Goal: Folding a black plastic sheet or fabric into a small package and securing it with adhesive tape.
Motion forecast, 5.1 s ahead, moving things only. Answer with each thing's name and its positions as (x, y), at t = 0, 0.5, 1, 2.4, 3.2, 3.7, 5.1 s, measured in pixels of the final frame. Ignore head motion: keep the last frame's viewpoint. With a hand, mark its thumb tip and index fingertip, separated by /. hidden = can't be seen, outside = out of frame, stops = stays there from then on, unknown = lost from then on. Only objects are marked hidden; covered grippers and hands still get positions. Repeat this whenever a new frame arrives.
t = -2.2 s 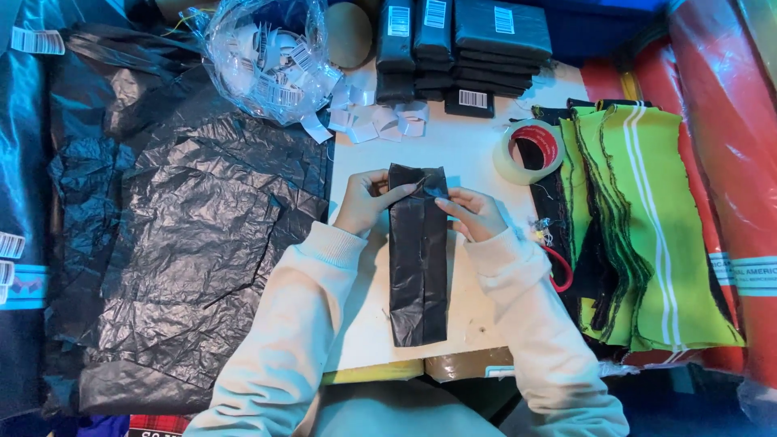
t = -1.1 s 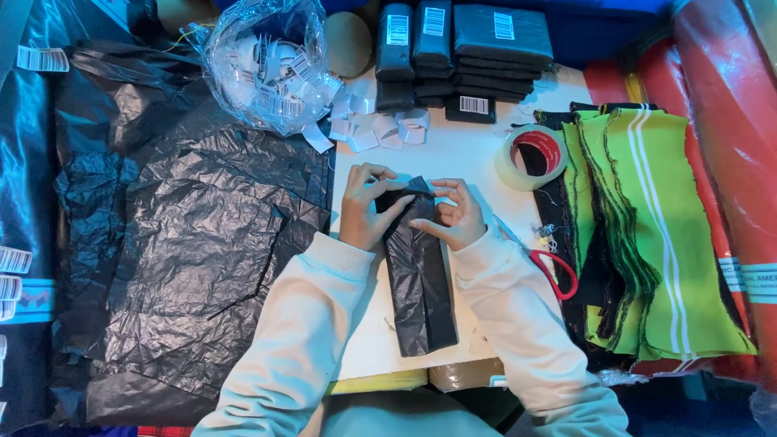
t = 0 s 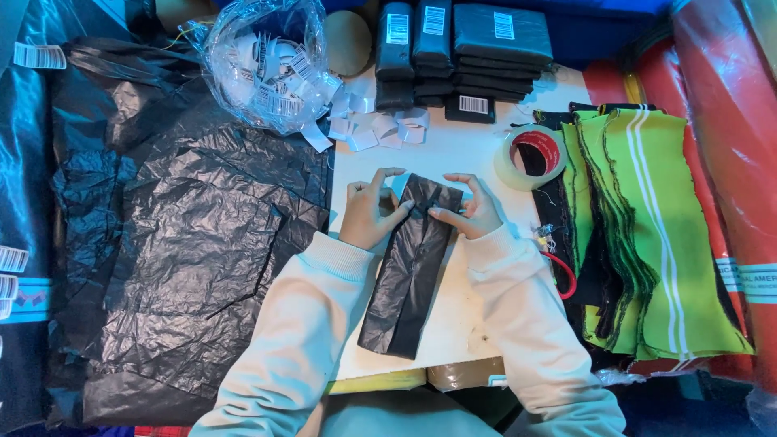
left hand: (406, 202)/(402, 175) (410, 210)/(403, 180) (406, 203)/(401, 214) (406, 213)/(413, 204) (413, 216)/(410, 216) (417, 215)/(414, 219) (425, 220)/(422, 213)
right hand: (437, 208)/(447, 178) (442, 194)/(446, 190) (430, 206)/(433, 213) (432, 203)/(426, 206) (437, 208)/(430, 216) (453, 212)/(464, 197) (442, 215)/(440, 203)

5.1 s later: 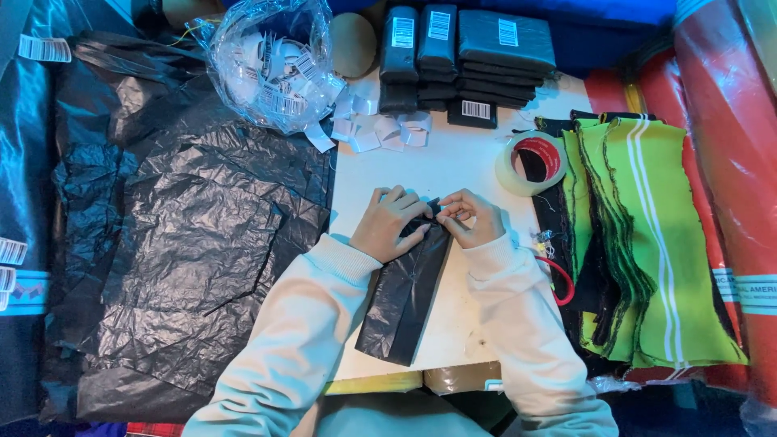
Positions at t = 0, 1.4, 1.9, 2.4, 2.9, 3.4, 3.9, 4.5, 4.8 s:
right hand: (442, 217)/(441, 205) (448, 224)/(441, 211) (442, 224)/(436, 212) (438, 216)/(437, 214) (436, 219)/(443, 205) (437, 212)/(443, 207) (439, 199)/(437, 191) (434, 209)/(436, 196) (437, 207)/(438, 198)

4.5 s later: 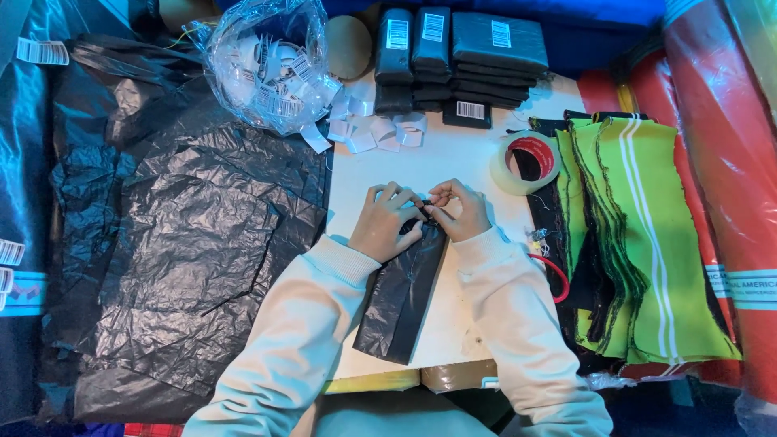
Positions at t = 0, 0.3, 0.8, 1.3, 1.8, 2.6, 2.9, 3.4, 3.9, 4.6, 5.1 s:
black plastic-wrapped package: (402, 282) (401, 282) (402, 282) (402, 282) (402, 283) (399, 291) (400, 290) (400, 291) (400, 292) (402, 288) (425, 266)
left hand: (418, 219)/(414, 222) (418, 219)/(412, 222) (418, 219)/(412, 222) (417, 219)/(413, 221) (418, 220)/(415, 213) (403, 228)/(411, 223) (410, 226)/(412, 218) (403, 220)/(410, 220) (411, 222)/(407, 213) (418, 225)/(409, 209) (415, 205)/(418, 195)
right hand: (430, 208)/(432, 195) (433, 206)/(434, 197) (426, 206)/(432, 202) (432, 213)/(429, 192) (429, 212)/(431, 211) (439, 233)/(430, 240) (429, 234)/(428, 212) (426, 227)/(423, 227) (429, 241)/(423, 242) (424, 234)/(427, 227) (441, 209)/(446, 195)

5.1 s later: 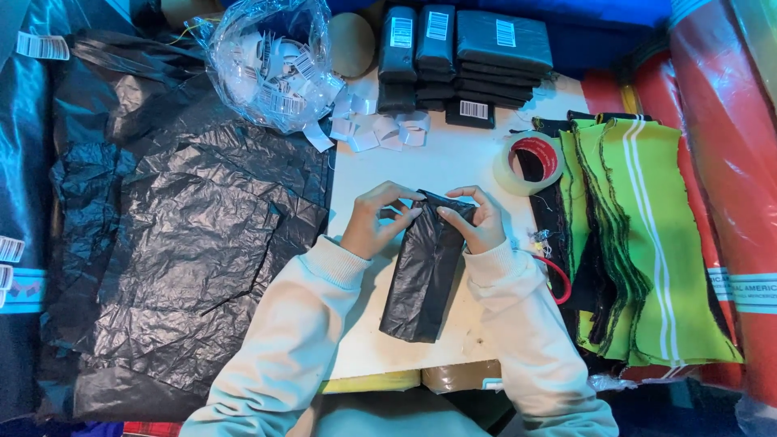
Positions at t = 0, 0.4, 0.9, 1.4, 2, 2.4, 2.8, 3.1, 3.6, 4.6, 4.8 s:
black plastic-wrapped package: (427, 267) (428, 278) (430, 281) (424, 277) (426, 280) (424, 267) (421, 264) (419, 264) (420, 266) (409, 286) (415, 284)
left hand: (417, 206)/(421, 196) (408, 211)/(414, 203) (410, 213)/(416, 220) (402, 203)/(413, 210) (394, 195)/(417, 199) (427, 223)/(432, 218) (422, 217)/(425, 217) (422, 216)/(424, 217) (426, 220)/(428, 220) (423, 240)/(425, 240) (432, 256)/(427, 227)
right hand: (443, 210)/(449, 195) (431, 222)/(444, 201) (438, 223)/(437, 198) (426, 227)/(434, 198) (428, 227)/(437, 198) (439, 216)/(441, 195) (450, 205)/(443, 206) (452, 204)/(444, 202) (460, 203)/(452, 205) (444, 231)/(441, 203) (455, 226)/(452, 198)

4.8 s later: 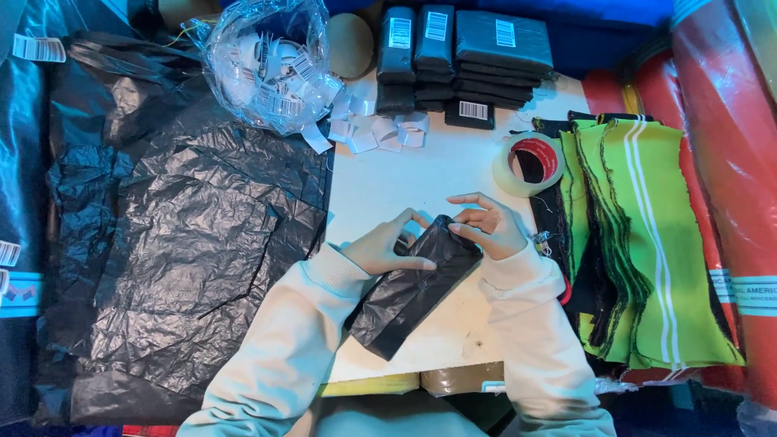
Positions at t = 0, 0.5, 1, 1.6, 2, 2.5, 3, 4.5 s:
black plastic-wrapped package: (414, 286) (411, 270) (415, 249) (407, 217) stops
left hand: (431, 258)/(426, 228) (427, 242)/(417, 211) (431, 287)/(437, 254) (405, 254)/(404, 232) (399, 266)/(397, 219) (401, 289)/(388, 288) (401, 288)/(399, 276) (398, 273)/(416, 243)
right hand: (455, 227)/(452, 200) (437, 234)/(451, 201) (467, 218)/(468, 209) (418, 291)/(421, 280) (413, 265)/(412, 231) (432, 278)/(416, 282) (433, 283)/(430, 290) (437, 275)/(428, 271)

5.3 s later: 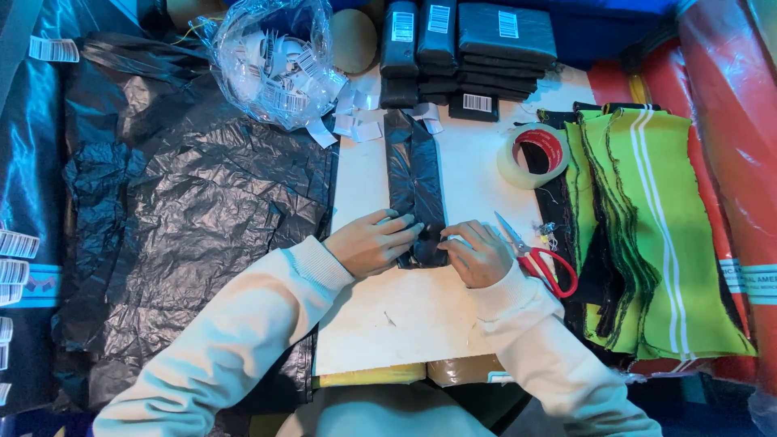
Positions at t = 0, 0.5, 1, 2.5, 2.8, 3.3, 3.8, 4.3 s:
left hand: (405, 256)/(411, 243) (415, 265)/(416, 247) (426, 243)/(415, 223) (418, 244)/(408, 241) (390, 230)/(394, 231) (406, 243)/(393, 249) (407, 229)/(399, 235) (414, 229)/(407, 229)
right hand: (447, 246)/(440, 248) (438, 241)/(438, 237) (436, 234)/(437, 231) (430, 245)/(434, 239) (429, 246)/(421, 246) (402, 265)/(411, 251) (410, 256)/(419, 251) (425, 235)/(428, 235)

